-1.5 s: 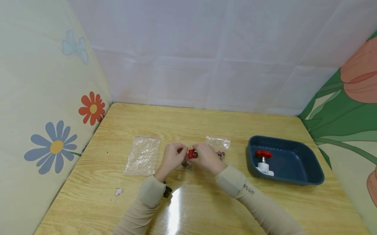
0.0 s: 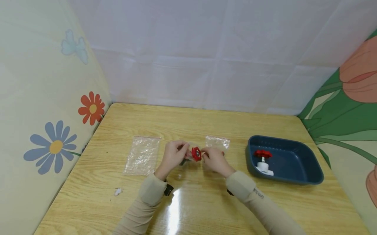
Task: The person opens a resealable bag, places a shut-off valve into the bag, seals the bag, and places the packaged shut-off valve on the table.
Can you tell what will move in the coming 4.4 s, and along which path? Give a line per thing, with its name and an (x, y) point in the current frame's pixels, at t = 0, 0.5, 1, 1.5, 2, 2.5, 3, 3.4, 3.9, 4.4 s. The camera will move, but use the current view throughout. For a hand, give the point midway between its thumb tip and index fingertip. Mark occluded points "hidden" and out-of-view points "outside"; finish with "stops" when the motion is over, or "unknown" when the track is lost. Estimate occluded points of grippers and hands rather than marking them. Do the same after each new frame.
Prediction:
clear resealable plastic bag: (190, 165) (191, 164) (191, 161) (191, 160) (191, 157) stops
left hand: (191, 147) (191, 148) (186, 149) (184, 149) stops
right hand: (203, 154) (202, 154) (205, 157) (206, 155) (206, 152) (209, 149) (211, 149) (211, 148) (210, 147) (208, 147)

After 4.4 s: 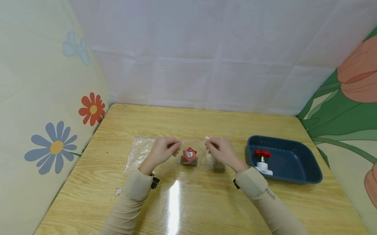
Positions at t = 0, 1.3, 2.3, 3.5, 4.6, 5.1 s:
left hand: (182, 146) (180, 145) (188, 153) (184, 148) (183, 143) (183, 142)
right hand: (208, 147) (209, 151) (198, 154) (199, 149) (201, 145) (201, 144)

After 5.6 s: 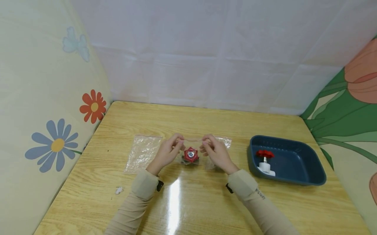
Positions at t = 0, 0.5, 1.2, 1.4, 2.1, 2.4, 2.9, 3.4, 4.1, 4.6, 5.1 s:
left hand: (185, 142) (185, 142) (186, 143) (187, 143) (187, 143) (187, 143) (188, 143) (189, 144) stops

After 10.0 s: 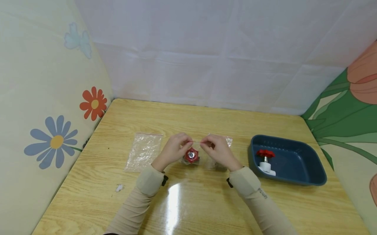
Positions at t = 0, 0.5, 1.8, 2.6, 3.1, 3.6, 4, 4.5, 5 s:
left hand: (194, 145) (194, 144) (195, 145) (187, 143) (181, 143) (180, 143) (179, 144) (178, 141) (178, 135)
right hand: (202, 145) (200, 145) (199, 145) (206, 145) (210, 145) (209, 146) (209, 148) (206, 143) (204, 136)

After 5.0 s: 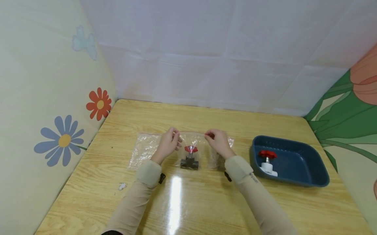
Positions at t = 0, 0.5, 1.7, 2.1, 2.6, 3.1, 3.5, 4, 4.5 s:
left hand: (180, 135) (180, 133) (185, 137) (178, 135) (164, 139) (150, 140) (142, 139) (133, 145) (133, 150)
right hand: (206, 136) (205, 135) (203, 135) (199, 136) (189, 146) (175, 148) (165, 149) (159, 158) (159, 155)

